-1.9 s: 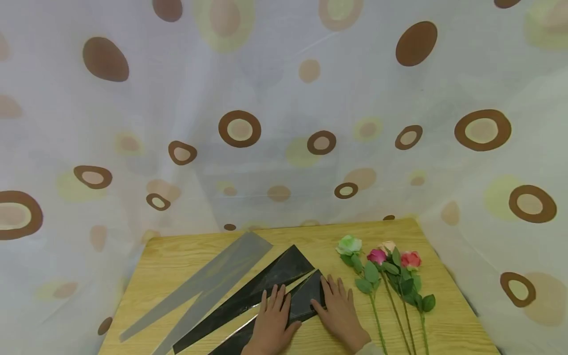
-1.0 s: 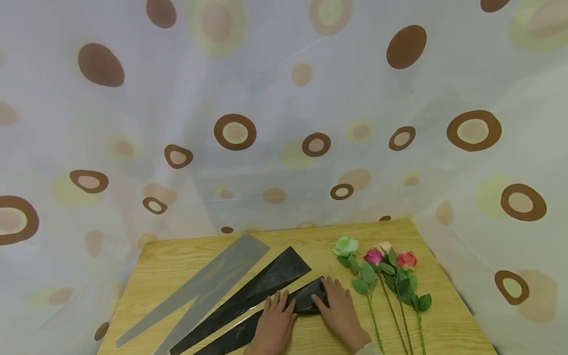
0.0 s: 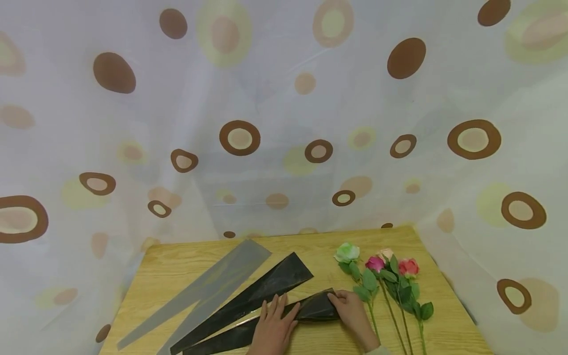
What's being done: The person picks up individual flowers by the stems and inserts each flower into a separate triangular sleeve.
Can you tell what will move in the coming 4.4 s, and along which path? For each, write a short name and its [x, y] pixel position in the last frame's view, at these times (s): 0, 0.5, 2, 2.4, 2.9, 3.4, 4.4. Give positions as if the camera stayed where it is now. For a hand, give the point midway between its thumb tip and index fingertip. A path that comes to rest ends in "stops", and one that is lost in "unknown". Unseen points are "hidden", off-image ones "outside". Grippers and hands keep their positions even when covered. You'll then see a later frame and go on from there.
black triangular flower sleeve: [249, 333] [254, 335] [261, 297] [263, 294] [262, 293] [260, 305] [254, 305]
left hand: [306, 308] [312, 305] [312, 295] [312, 292] [311, 292] [317, 296] [312, 296]
right hand: [333, 292] [334, 294] [327, 296] [325, 291] [323, 289] [321, 295] [327, 290]

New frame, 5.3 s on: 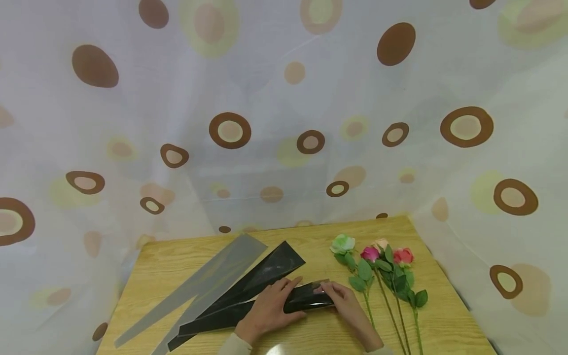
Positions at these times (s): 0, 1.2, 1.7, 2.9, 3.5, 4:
pale green rose: [358, 275] [358, 275] [354, 273] [362, 253] [371, 241] [378, 237]
right hand: [324, 281] [362, 260] [361, 262] [366, 239] [383, 225] [394, 222]

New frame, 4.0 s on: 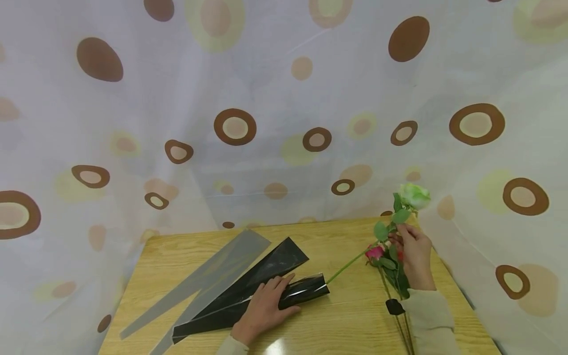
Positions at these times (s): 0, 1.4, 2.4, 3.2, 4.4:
pale green rose: [383, 236] [387, 235] [363, 245] [351, 250] [344, 256]
right hand: [399, 220] [403, 222] [379, 233] [368, 239] [361, 244]

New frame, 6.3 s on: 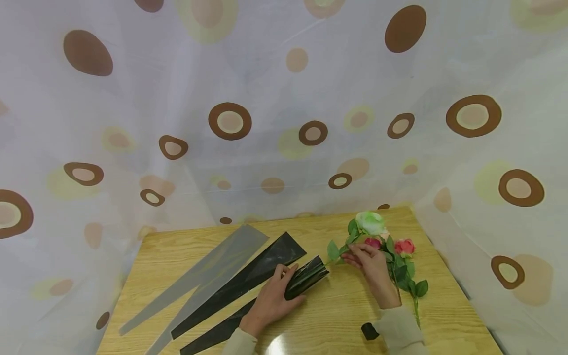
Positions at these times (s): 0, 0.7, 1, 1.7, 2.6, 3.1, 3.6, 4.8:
pale green rose: [335, 255] [330, 258] [330, 259] [330, 261] [330, 262] [326, 264] [323, 267] [316, 272]
right hand: [352, 243] [347, 244] [347, 245] [346, 245] [345, 247] [343, 248] [341, 249] [338, 254]

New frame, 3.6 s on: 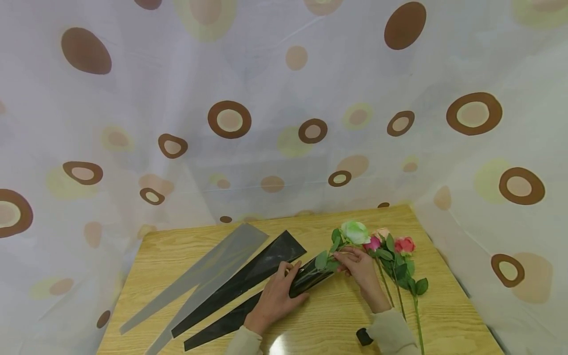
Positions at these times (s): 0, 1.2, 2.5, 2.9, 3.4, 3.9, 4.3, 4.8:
pale green rose: [323, 265] [316, 271] [313, 274] [311, 275] stops
right hand: [341, 248] [339, 253] [338, 256] [337, 258] [338, 258] [339, 256] [335, 258] [334, 258]

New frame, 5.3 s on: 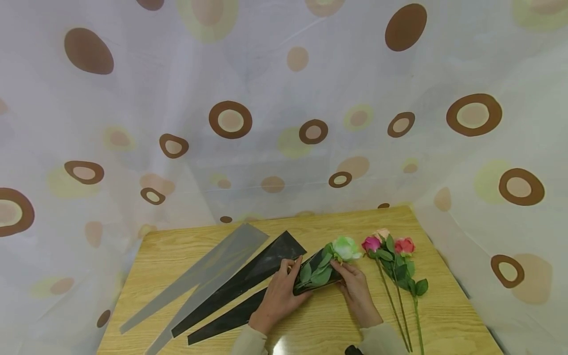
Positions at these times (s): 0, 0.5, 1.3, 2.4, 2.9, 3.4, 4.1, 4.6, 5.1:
right hand: [338, 258] [340, 255] [337, 259] [349, 255] [351, 254] [346, 257] stops

